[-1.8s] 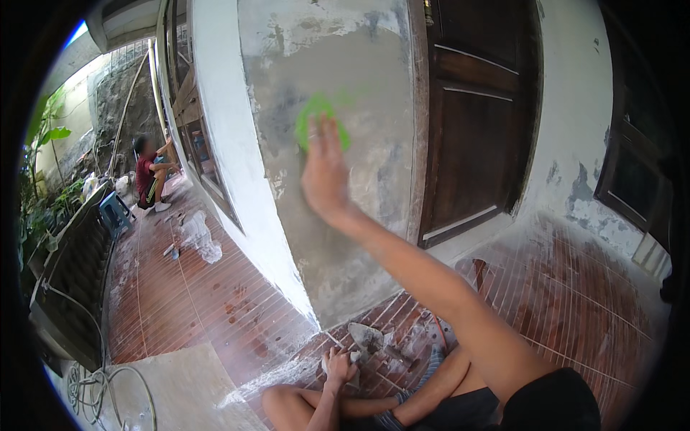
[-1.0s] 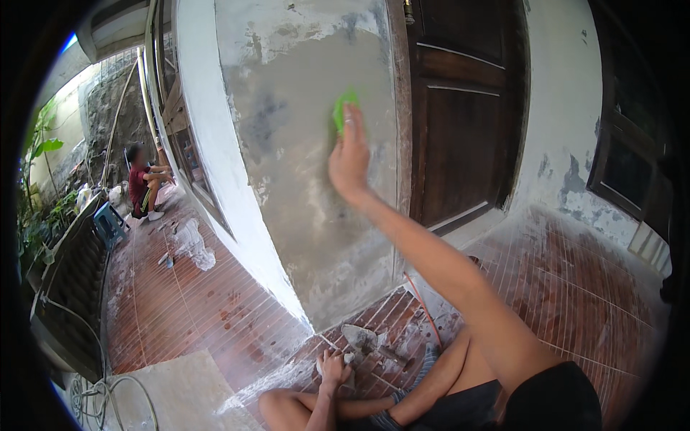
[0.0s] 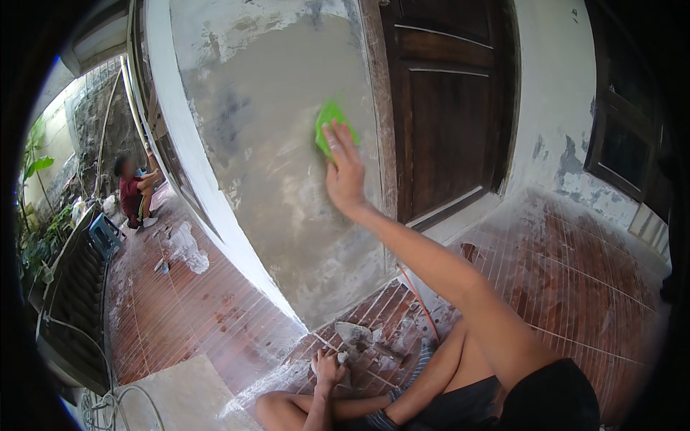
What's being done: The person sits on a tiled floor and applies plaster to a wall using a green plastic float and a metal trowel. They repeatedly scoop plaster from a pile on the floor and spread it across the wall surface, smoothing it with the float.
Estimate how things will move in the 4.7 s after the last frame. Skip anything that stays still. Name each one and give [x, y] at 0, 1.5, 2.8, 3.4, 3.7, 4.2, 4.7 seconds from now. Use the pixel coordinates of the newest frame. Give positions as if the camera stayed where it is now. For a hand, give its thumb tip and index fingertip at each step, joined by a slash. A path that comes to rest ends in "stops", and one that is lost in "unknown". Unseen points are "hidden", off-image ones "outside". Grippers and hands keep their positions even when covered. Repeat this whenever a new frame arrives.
green plastic float: [335, 128] [239, 236] [200, 282] [184, 58] [217, 113] [223, 57] [204, 65]
left hand: [343, 363]/[341, 357] [345, 362]/[342, 356] [354, 358]/[350, 352] stops
right hand: [336, 159]/[323, 127] [258, 251]/[230, 252] [225, 277]/[218, 273] [220, 64]/[185, 54] [245, 129]/[208, 123] [249, 79]/[218, 60] [240, 77]/[203, 64]

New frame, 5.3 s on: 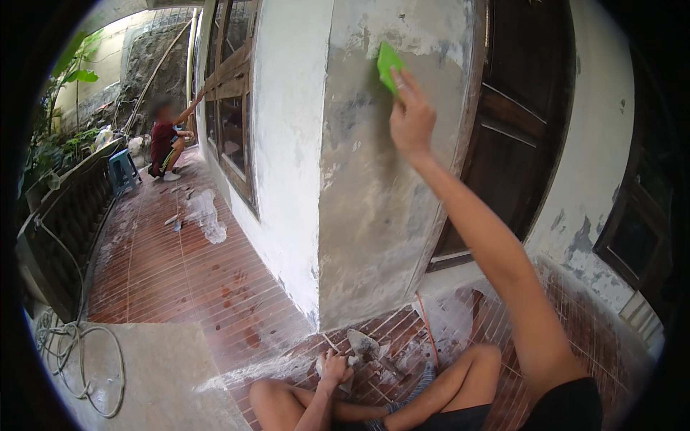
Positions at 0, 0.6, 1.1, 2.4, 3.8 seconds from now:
green plastic float: [390, 67] [430, 76] [354, 122] [347, 150] [319, 198]
right hand: [395, 96]/[386, 65] [432, 98]/[436, 70] [371, 155]/[367, 120] [361, 173]/[359, 148] [326, 210]/[329, 195]

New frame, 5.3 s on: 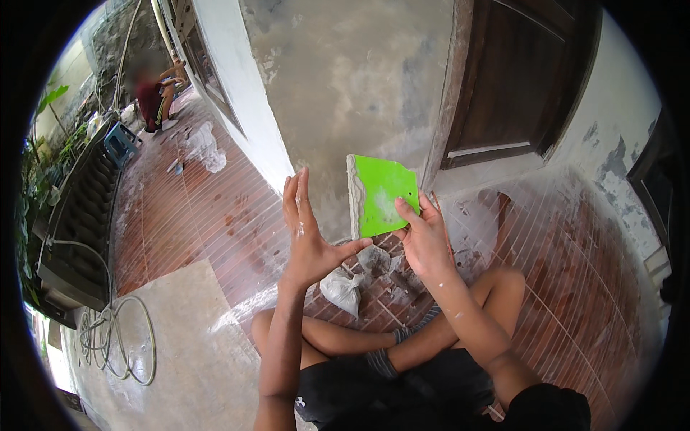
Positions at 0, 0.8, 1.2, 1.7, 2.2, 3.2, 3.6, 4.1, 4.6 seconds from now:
green plastic float: [382, 195] [392, 218] [387, 233] [398, 253] [464, 144] outside outside outside outside
left hand: [371, 243]/[305, 170] [374, 236]/[316, 183] [372, 231]/[313, 185] [357, 275]/[339, 186] [362, 288]/[343, 263] [366, 285]/[357, 276] [365, 285]/[358, 277] [367, 285]/[357, 277] [373, 285]/[363, 272]
right hand: [400, 201]/[398, 186] [410, 222]/[408, 207] [405, 235]/[404, 214] [416, 252]/[406, 239] [484, 149]/[478, 139] outside outside outside outside

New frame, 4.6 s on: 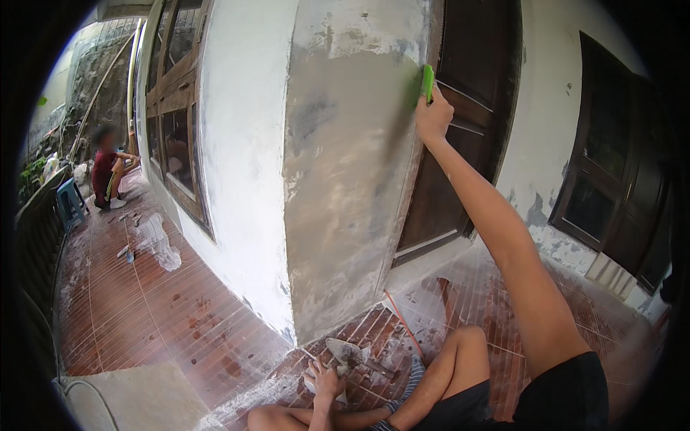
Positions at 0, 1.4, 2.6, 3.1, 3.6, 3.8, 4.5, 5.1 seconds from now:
green plastic float: [428, 83] [410, 80] [398, 75] [424, 90] [413, 71] [392, 95] [385, 82] [394, 66]
left hand: [348, 376]/[334, 366] [360, 375]/[343, 365] [350, 378]/[334, 364] [352, 375]/[328, 358] [330, 376]/[311, 363] [321, 376]/[306, 366] [311, 374]/[300, 366] [308, 376]/[297, 369]
right hand: [424, 95]/[427, 86] [399, 96]/[413, 75] [399, 87]/[392, 81] [438, 107]/[437, 89] [421, 99]/[420, 72] [391, 122]/[389, 90] [384, 103]/[389, 74] [398, 101]/[395, 91]

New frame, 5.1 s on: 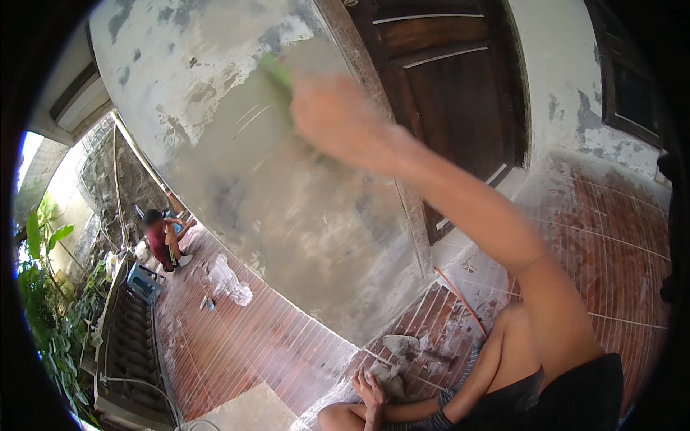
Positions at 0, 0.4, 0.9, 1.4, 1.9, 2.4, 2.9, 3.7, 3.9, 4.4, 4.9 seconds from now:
green plastic float: [276, 73] [269, 117] [303, 108] [367, 73] [338, 67] [327, 59] [331, 26] [323, 88] [332, 94] [308, 130] [276, 161]
right hand: [309, 110]/[302, 97] [300, 146]/[293, 117] [338, 138]/[326, 108] [374, 100]/[369, 67] [353, 86]/[345, 62] [346, 65]/[335, 49] [350, 45]/[335, 16] [358, 102]/[335, 68] [351, 117]/[338, 85] [327, 157]/[310, 121] [289, 187]/[269, 152]

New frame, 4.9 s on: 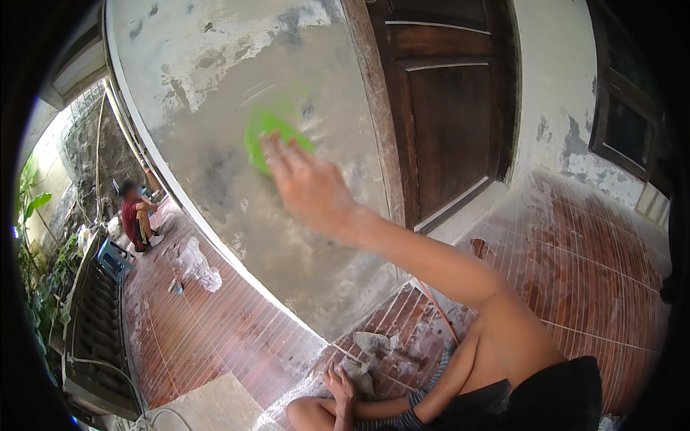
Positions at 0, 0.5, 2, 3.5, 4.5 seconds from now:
green plastic float: [275, 140] [294, 128] [184, 223] [225, 91] [329, 38]
right hand: [283, 168]/[270, 130] [298, 161]/[287, 123] [218, 248]/[194, 211] [250, 123]/[241, 106] [327, 55]/[328, 35]

